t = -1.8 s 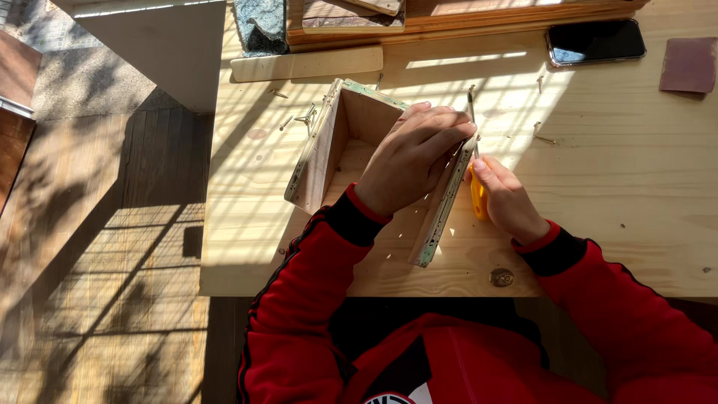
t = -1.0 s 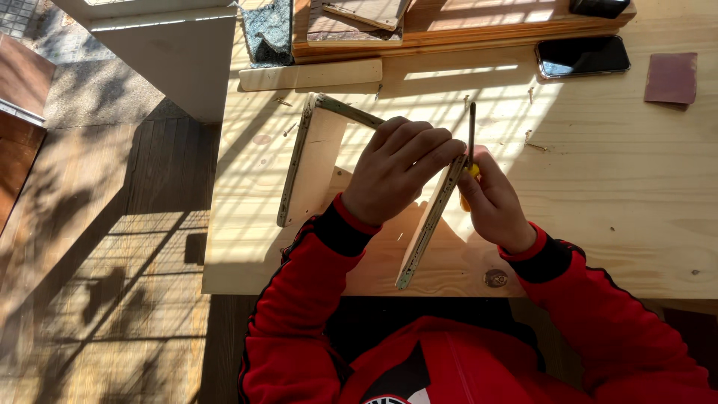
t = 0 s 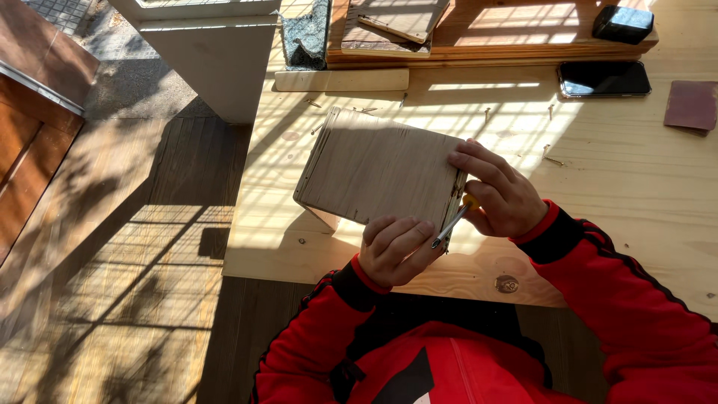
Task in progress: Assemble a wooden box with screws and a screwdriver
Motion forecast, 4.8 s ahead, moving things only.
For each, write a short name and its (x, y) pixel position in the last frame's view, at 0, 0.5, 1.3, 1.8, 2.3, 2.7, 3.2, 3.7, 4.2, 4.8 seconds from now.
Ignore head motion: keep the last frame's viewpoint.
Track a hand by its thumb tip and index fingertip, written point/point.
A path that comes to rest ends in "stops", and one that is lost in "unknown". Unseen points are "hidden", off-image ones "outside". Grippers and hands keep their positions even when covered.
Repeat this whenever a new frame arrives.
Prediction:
three-sided wooden box: (381, 177) (388, 180) (385, 180) (402, 180) (402, 180) (396, 192) (389, 191) stops
yellow-handled screwdriver: (459, 214) (541, 139) (567, 182) stops
small metal screw: (546, 150) (546, 154) (546, 159) (543, 157) (545, 159) (555, 149) (490, 166) (490, 160) (489, 159) (491, 154)
left hand: (438, 245)/(445, 240) (391, 248)/(384, 240) (388, 231)/(391, 220) (381, 248)/(388, 251) (424, 173)/(438, 157) (508, 176)/(449, 152) (488, 172)/(445, 151) stops
right hand: (452, 214)/(464, 188) (529, 152)/(538, 150) (562, 154)/(554, 155) (559, 160)/(559, 160) (552, 165)/(557, 161) (555, 153)/(560, 150) (492, 169)/(493, 163) (498, 162)/(493, 160) stops

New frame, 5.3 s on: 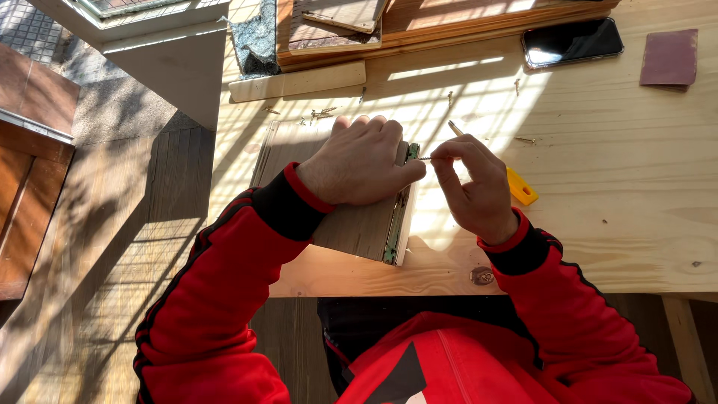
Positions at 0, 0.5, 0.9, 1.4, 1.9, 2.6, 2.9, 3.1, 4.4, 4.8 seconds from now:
small metal screw: (425, 158) (428, 161) (423, 169) (421, 171) (417, 170) (435, 162) (437, 171) (436, 172) (420, 200) (416, 202)
left hand: (429, 166)/(390, 152) (427, 188)/(390, 153) (423, 189)/(392, 152) (423, 186)/(392, 152) (421, 188)/(390, 152) (432, 178)/(393, 153) (433, 152)/(399, 160) (446, 142)/(401, 161) (438, 159)/(398, 155) (436, 156)/(398, 153)
right hand: (436, 158)/(432, 156) (441, 160)/(435, 160) (438, 168)/(432, 170) (434, 169)/(429, 165) (425, 178)/(421, 173) (458, 160)/(449, 159) (454, 171)/(448, 168) (455, 174)/(448, 168) (432, 201)/(424, 195) (422, 203)/(422, 204)

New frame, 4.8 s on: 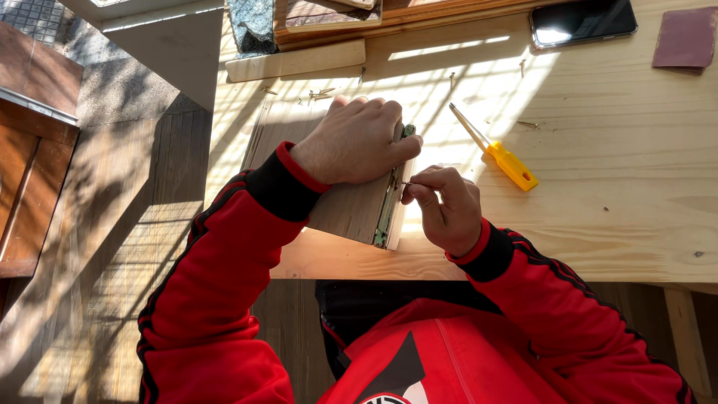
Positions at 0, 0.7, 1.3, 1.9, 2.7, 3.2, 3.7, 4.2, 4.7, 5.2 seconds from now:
three-sided wooden box: (334, 185) (334, 185) (334, 187) (333, 187) (333, 187) (331, 185) (320, 175) (320, 169) (341, 177) (349, 147)
small metal screw: (407, 184) (411, 184) (408, 184) (408, 184) (407, 183) (408, 183) (410, 184) (420, 169) (425, 125) (419, 112)
left hand: (428, 137)/(392, 134) (430, 139)/(392, 135) (431, 139)/(391, 133) (430, 138)/(392, 134) (432, 136)/(393, 132) (436, 140)/(400, 132) (364, 266)/(365, 182) (334, 197)/(356, 172) (372, 128)/(352, 124) (365, 102)/(348, 99)
right hand: (413, 185)/(413, 186) (424, 192)/(408, 190) (422, 180)/(411, 203) (427, 181)/(410, 202) (421, 180)/(410, 203) (419, 183)/(410, 201) (415, 187)/(408, 190) (410, 183)/(420, 121) (424, 138)/(397, 149) (422, 144)/(402, 155)

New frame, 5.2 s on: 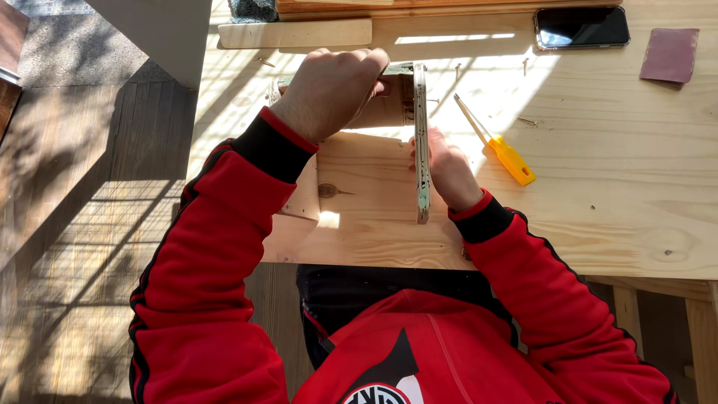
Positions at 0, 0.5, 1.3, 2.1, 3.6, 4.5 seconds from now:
three-sided wooden box: (357, 129) (368, 131) (375, 134) (375, 132) (375, 134) (374, 128)
left hand: (380, 83)/(364, 77) (392, 86)/(375, 75) (390, 87)/(377, 76) (385, 83)/(381, 76) (400, 86)/(382, 70) (395, 80)/(379, 78)
right hand: (431, 133)/(407, 143) (437, 146)/(433, 136) (422, 185)/(415, 140) (432, 176)/(451, 140) (430, 174)/(440, 152) (444, 93)/(440, 96)

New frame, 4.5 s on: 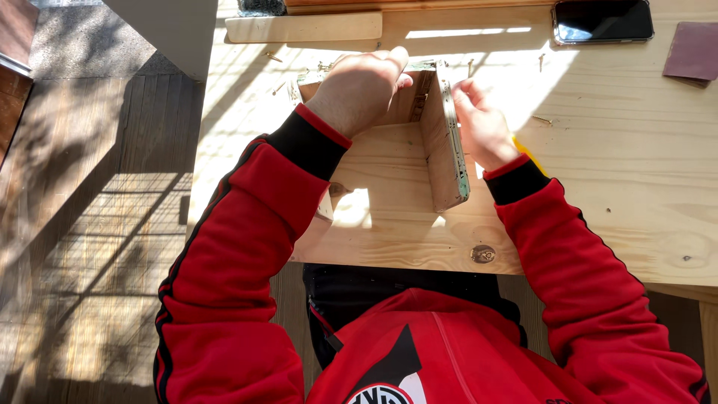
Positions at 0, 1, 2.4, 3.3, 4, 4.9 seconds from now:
yellow-handled screwdriver: (523, 149) (523, 149) (505, 133) (542, 93) (539, 77) (540, 76)
left hand: (407, 76)/(389, 74) (409, 77)/(390, 74) (408, 78)/(390, 76) (415, 90)/(399, 87) stops
right hand: (457, 90)/(452, 92) (448, 90)/(447, 94) (486, 150)/(517, 113) (542, 90)/(533, 81) (529, 84)/(550, 47) (628, 45)/(595, 59)

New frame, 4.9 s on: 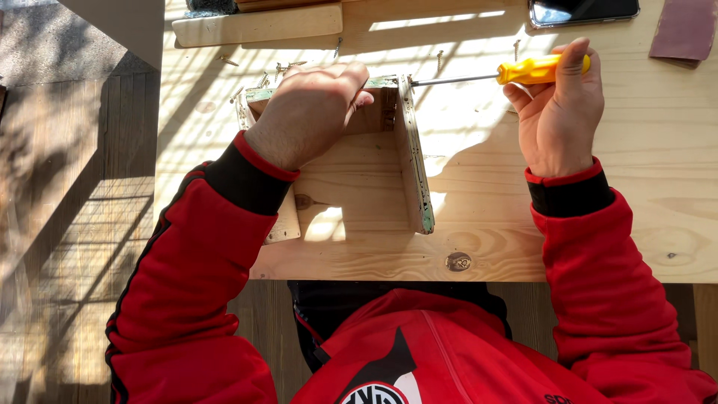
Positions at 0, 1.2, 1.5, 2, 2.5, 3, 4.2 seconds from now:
right hand: (589, 42)/(559, 55) (584, 52)/(598, 28) (628, 46)/(596, 16) (603, 50)/(597, 28) (610, 52)/(591, 27) (630, 53)/(606, 17) (582, 54)/(598, 29)

